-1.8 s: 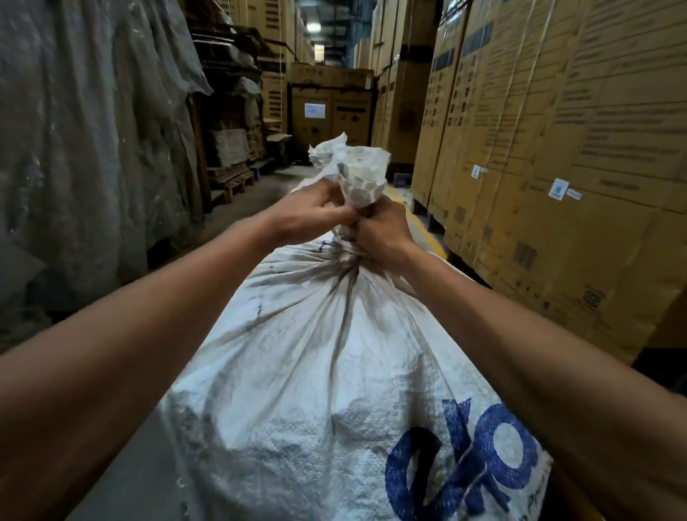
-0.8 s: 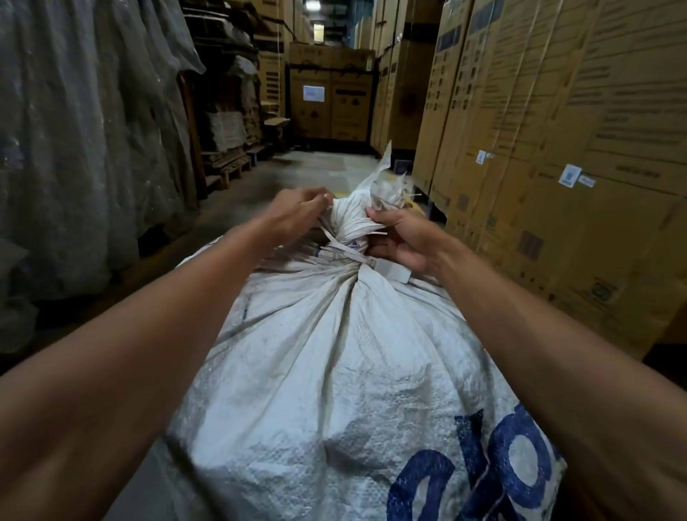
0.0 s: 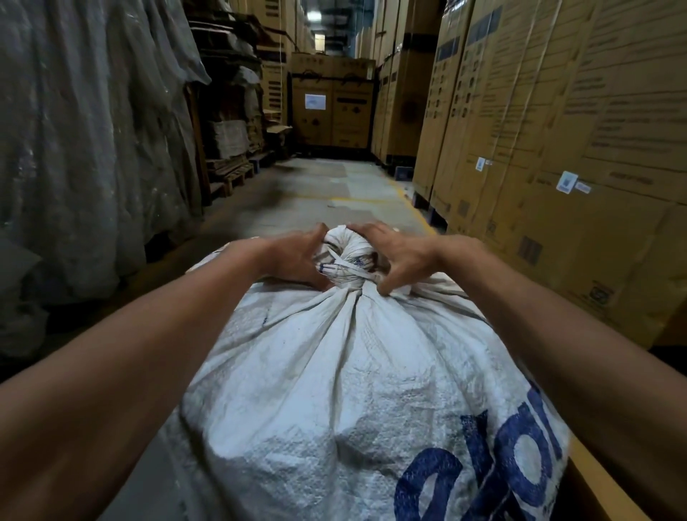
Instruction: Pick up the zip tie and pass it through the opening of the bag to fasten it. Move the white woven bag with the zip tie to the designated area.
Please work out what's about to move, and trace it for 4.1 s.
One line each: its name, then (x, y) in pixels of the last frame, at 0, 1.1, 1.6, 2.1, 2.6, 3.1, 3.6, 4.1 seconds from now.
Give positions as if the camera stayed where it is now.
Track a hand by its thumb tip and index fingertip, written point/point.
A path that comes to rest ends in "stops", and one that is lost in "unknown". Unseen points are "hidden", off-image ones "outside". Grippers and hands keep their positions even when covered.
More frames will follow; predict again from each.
white woven bag with blue lettering: (360, 387) (358, 376) (359, 346) (377, 166) outside hidden hidden outside
left hand: (332, 289)/(322, 244) (333, 250)/(327, 216) (335, 216)/(330, 187) (336, 36)/(329, 4) outside unknown
right hand: (381, 291)/(352, 224) (371, 260)/(360, 198) (385, 227)/(363, 163) (406, 48)/outside outside unknown

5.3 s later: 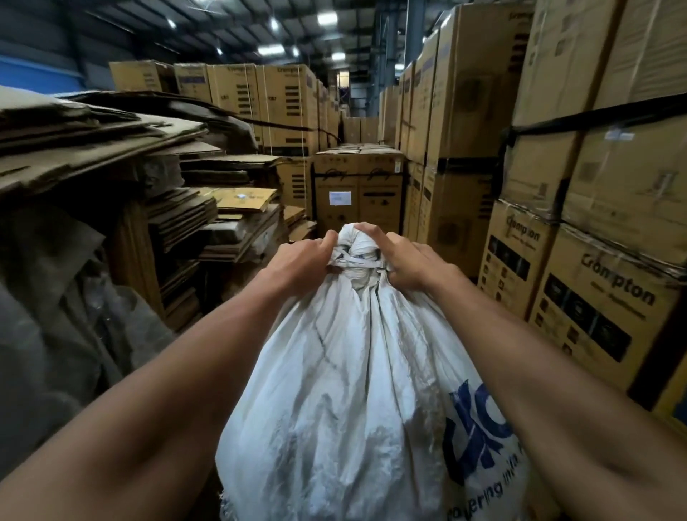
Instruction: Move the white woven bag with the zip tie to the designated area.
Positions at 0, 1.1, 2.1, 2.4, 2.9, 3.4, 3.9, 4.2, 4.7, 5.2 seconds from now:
white woven bag with blue lettering: (365, 387) (355, 241) (356, 207) (352, 201) (349, 196) (346, 196) (342, 196) (342, 203) (341, 220) (339, 230)
left hand: (336, 261)/(332, 237) (348, 198)/(346, 188) (349, 183)/(348, 177) (347, 180)/(346, 175) (344, 180)/(343, 176) (340, 184)/(340, 179) (337, 188)/(338, 186) (337, 196)/(337, 194) (335, 215)/(336, 212) (334, 224)/(334, 221)
right hand: (386, 272)/(357, 221) (370, 201)/(357, 180) (364, 184)/(355, 171) (359, 181)/(353, 169) (356, 180)/(349, 170) (352, 183)/(345, 174) (350, 187)/(343, 179) (348, 195)/(342, 187) (345, 212)/(340, 206) (343, 222)/(338, 216)

